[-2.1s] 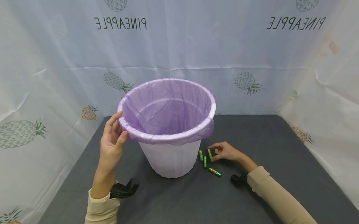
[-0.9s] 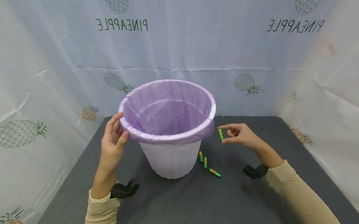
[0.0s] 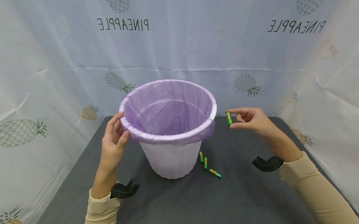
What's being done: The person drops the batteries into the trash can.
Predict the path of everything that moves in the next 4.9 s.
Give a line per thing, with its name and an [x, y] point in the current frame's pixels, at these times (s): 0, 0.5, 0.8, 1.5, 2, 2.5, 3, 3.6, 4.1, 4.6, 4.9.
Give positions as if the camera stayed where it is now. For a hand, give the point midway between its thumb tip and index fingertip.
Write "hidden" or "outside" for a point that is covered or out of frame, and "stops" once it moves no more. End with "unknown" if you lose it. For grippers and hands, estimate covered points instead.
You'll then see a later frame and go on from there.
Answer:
green and yellow battery: [229, 119] [229, 110] [224, 105] [207, 96] [206, 94] [204, 96] hidden hidden hidden hidden hidden
right hand: [229, 120] [230, 111] [224, 105] [207, 96] [206, 94] [205, 96] [213, 96] [227, 118] [225, 137] [222, 153] [219, 162]

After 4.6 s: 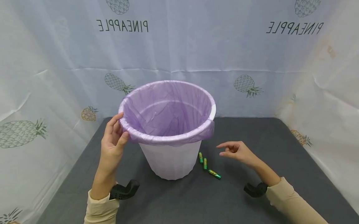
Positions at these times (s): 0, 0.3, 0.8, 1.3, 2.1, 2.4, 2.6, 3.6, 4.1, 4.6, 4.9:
green and yellow battery: [215, 174] [215, 174] [215, 174] [214, 173] [215, 172] [215, 170] [215, 170] [222, 153] [225, 145] [227, 135] [228, 128]
right hand: [221, 153] [218, 163] [218, 174] [217, 178] [220, 177] [220, 175] [220, 174] [228, 157] [231, 148] [234, 138] [235, 132]

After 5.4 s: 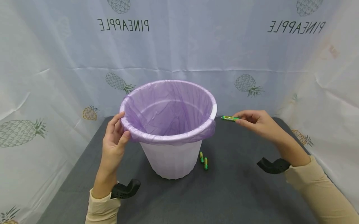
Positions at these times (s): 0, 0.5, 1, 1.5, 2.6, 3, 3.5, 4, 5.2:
green and yellow battery: [230, 118] [231, 109] [222, 102] [211, 96] [206, 102] hidden hidden hidden hidden
right hand: [237, 122] [237, 113] [228, 106] [217, 98] [209, 97] [211, 97] [222, 109] [222, 128] [211, 154]

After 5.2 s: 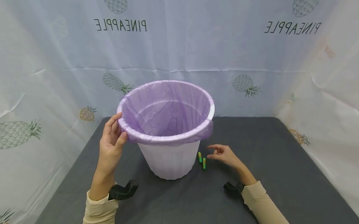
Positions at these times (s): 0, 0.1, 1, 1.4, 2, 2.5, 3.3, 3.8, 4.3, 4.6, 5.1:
green and yellow battery: [204, 164] [204, 164] [203, 163] [204, 163] [205, 162] [208, 157] [215, 145] [219, 138] [224, 131] [227, 125] [228, 117]
right hand: [209, 154] [208, 156] [204, 165] [204, 166] [205, 164] [208, 159] [214, 148] [219, 139] [223, 131] [225, 125] [226, 117]

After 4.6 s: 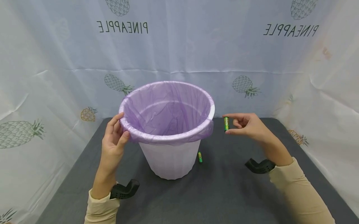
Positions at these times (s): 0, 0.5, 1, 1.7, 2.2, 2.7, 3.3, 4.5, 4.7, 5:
green and yellow battery: [227, 124] [227, 116] [227, 107] [219, 99] [210, 97] [206, 97] [205, 101] hidden hidden hidden
right hand: [225, 125] [226, 117] [226, 108] [217, 98] [210, 96] [205, 96] [205, 97] [222, 115] [221, 120] [219, 128]

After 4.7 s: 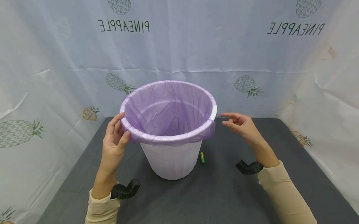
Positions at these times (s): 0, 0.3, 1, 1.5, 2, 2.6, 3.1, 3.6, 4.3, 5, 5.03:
green and yellow battery: [203, 157] [203, 157] [203, 157] [203, 157] [203, 157] [202, 157] [203, 158] [204, 157] [208, 152] [217, 142] [217, 142]
right hand: [223, 121] [221, 128] [214, 142] [208, 149] [204, 155] [202, 159] [203, 159] [203, 159] [209, 154] [217, 143] [218, 143]

